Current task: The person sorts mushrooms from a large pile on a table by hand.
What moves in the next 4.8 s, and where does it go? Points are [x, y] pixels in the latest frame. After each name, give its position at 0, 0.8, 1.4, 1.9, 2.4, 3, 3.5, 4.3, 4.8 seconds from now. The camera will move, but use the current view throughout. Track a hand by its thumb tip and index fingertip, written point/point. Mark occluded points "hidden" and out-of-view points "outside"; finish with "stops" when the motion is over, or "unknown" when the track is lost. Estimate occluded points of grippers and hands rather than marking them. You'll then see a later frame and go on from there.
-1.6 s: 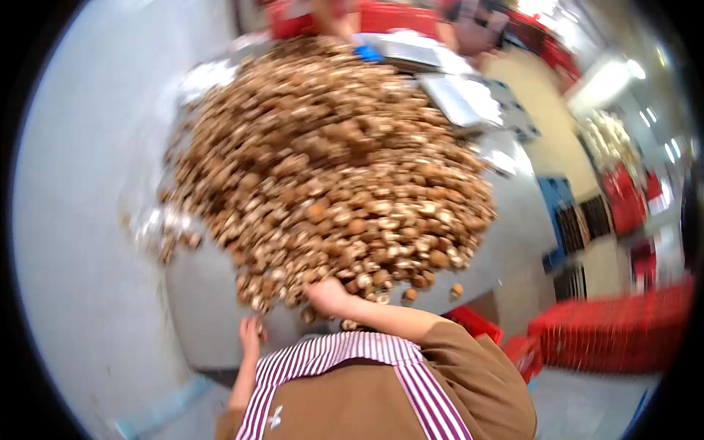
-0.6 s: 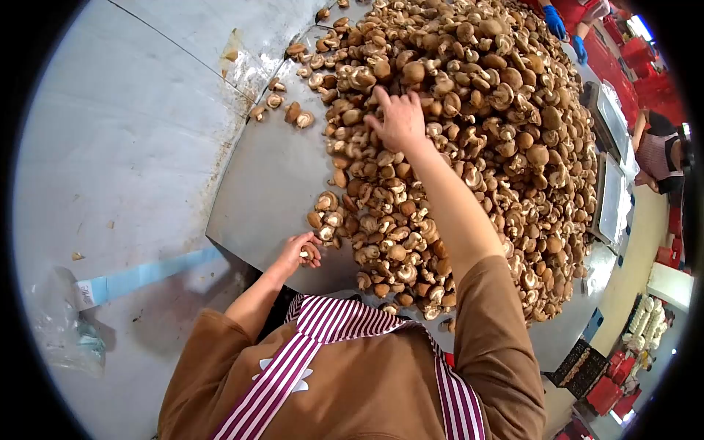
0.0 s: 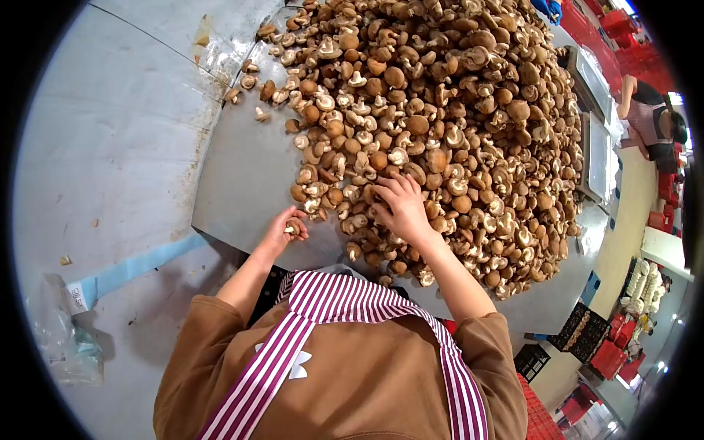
handful of small shiitake mushrooms: [292, 229] [292, 230] [319, 229] [320, 231] [318, 223] [303, 242] [301, 246] [316, 249] [316, 255]
left hand: [291, 205]/[302, 216] [296, 207]/[304, 217] [327, 210]/[335, 217] [327, 207]/[340, 216] [319, 193]/[336, 200] [309, 221]/[316, 225] [305, 224]/[309, 236] [323, 224]/[330, 230] [317, 225]/[330, 236]
right hand: [378, 201]/[377, 180] [375, 110]/[379, 100] [370, 110]/[370, 99] [366, 105]/[370, 101] [344, 160]/[341, 142] [359, 214]/[358, 188] [438, 128]/[455, 115] [345, 202]/[343, 195] [322, 200]/[328, 181]

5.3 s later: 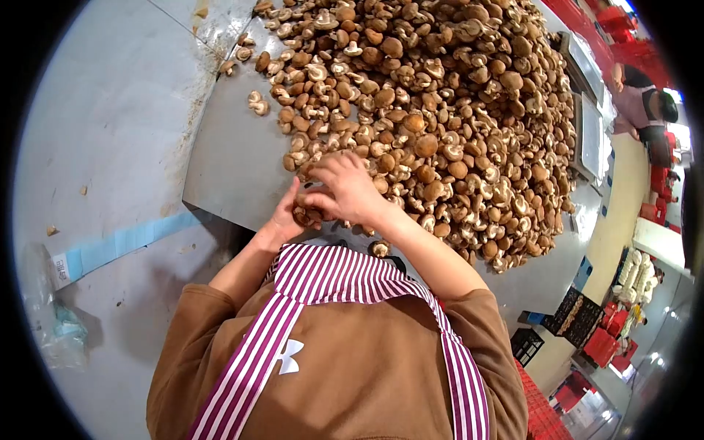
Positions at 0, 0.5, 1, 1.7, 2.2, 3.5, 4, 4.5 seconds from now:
handful of small shiitake mushrooms: [305, 214] [260, 248] hidden hidden hidden hidden hidden hidden
left hand: [297, 176]/[326, 191] [263, 229]/[269, 240] [255, 266]/[251, 265] [316, 232]/[320, 228] [338, 208]/[344, 216] [312, 180]/[322, 191] [307, 175]/[317, 187] [310, 182]/[319, 192]
right hand: [310, 194]/[318, 163] [352, 200]/[350, 173] [422, 164]/[427, 154] [411, 144]/[413, 127] [395, 146]/[399, 137] [415, 129]/[420, 117] [346, 160]/[350, 129] [403, 141]/[412, 126]

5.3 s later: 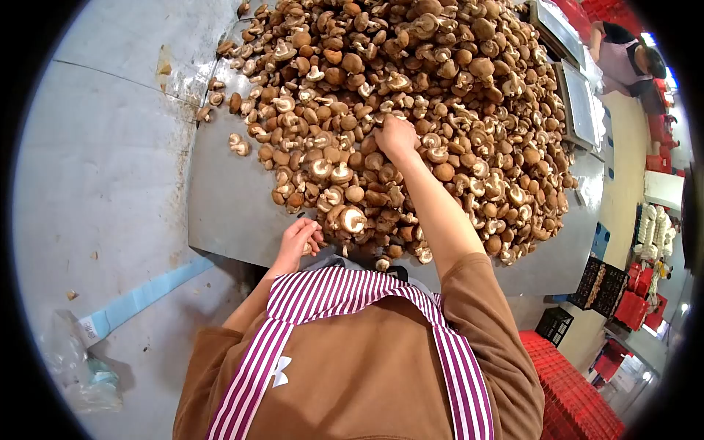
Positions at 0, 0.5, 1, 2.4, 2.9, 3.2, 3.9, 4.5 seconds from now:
handful of brown shiitake mushrooms: [307, 247] [322, 225] [321, 231] [312, 235] [314, 241] [323, 242] [322, 223] [319, 225]
left hand: [315, 222]/[319, 228] [319, 195]/[337, 202] [318, 205]/[335, 208] [307, 203]/[333, 215] [310, 217]/[335, 220] [332, 224]/[344, 219] [309, 194]/[338, 190] [309, 194]/[329, 208]
right hand: [376, 132]/[390, 126] [372, 132]/[369, 120] [379, 123]/[381, 117] [369, 156]/[370, 134] [402, 109]/[414, 81] [402, 137]/[408, 119] [330, 159]/[330, 144] [359, 145]/[370, 116]

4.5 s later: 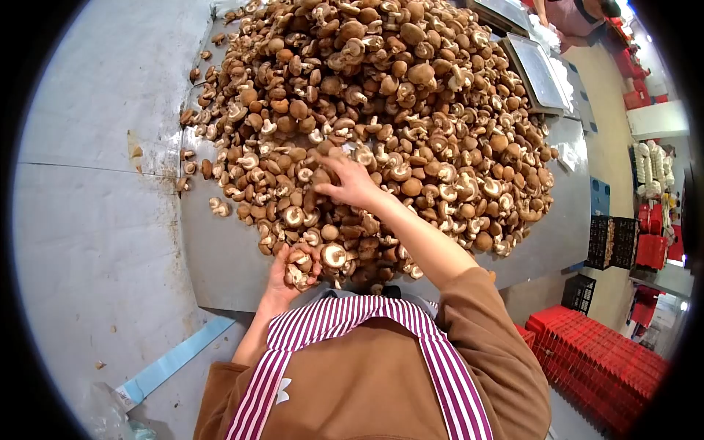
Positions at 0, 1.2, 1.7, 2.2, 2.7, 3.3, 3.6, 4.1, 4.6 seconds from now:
handful of brown shiitake mushrooms: [299, 268] [297, 256] [292, 259] [289, 259] [286, 271] [272, 329] [282, 362] hidden hidden
large brown shiitake mushroom: hidden hidden hidden [287, 137] [280, 236] [258, 308] [265, 351] hidden hidden
left hand: [283, 243]/[305, 251] [283, 242]/[307, 225] [279, 239]/[301, 231] [277, 238]/[299, 228] [263, 248]/[289, 237] [250, 318]/[263, 304] [263, 355]/[271, 349] [275, 358]/[272, 360] [245, 262]/[240, 254]
right hand: [319, 185]/[324, 154] [286, 115]/[280, 94] [310, 160]/[318, 147] [290, 133]/[295, 129] [279, 226]/[280, 222] [271, 282]/[267, 275] [297, 259]/[293, 256] [298, 244]/[294, 240] [358, 166]/[356, 155]

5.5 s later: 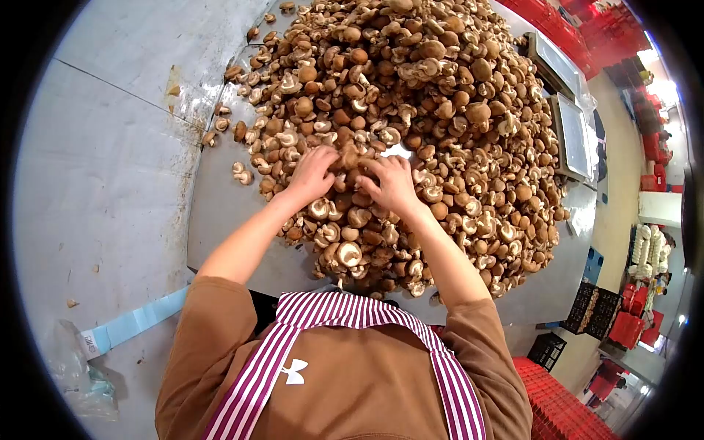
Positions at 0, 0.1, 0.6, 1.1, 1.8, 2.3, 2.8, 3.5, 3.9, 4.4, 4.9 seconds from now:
a few small shiitake mushrooms: hidden hidden hidden hidden hidden [305, 169] [262, 234] [264, 207] hidden hidden hidden
left hand: [330, 172]/[334, 157] [322, 182]/[328, 168] [300, 201]/[299, 183] [337, 151]/[334, 135] [358, 158]/[364, 146] [317, 166]/[312, 161] [258, 213]/[261, 218] [261, 192]/[265, 187] [285, 125]/[287, 117] [313, 134]/[315, 121] [272, 155]/[273, 136]
right hand: [359, 179]/[367, 164] [360, 193]/[366, 182] [374, 102]/[376, 87] [371, 128]/[375, 107] [408, 191]/[412, 187] [361, 127]/[364, 113] [337, 120]/[357, 99] [327, 146]/[327, 129] [353, 144]/[358, 123] [381, 201]/[381, 186] [341, 140]/[343, 124]

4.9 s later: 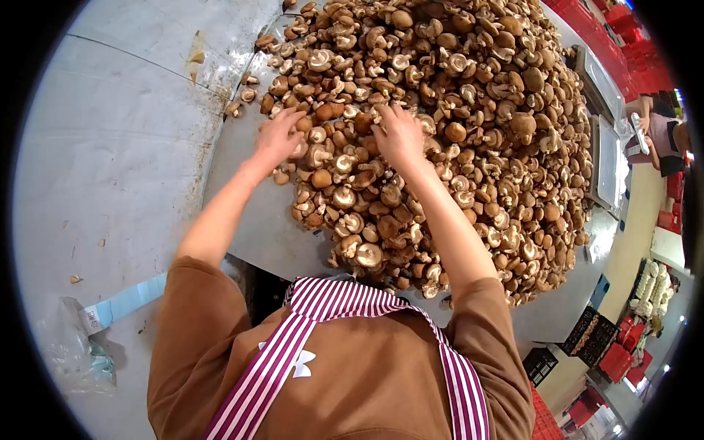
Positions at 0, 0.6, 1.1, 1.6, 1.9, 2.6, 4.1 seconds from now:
left hand: [300, 134]/[303, 113] [254, 178]/[263, 180] [256, 182]/[267, 185] [255, 182]/[266, 183] [256, 183]/[266, 183] [257, 183]/[266, 185] [265, 179]/[276, 185]
right hand: [377, 128]/[381, 112] [346, 84]/[351, 65] [319, 121]/[317, 94] [319, 103]/[331, 91] [325, 98]/[336, 88] [295, 102]/[295, 78] [288, 84]/[295, 74]

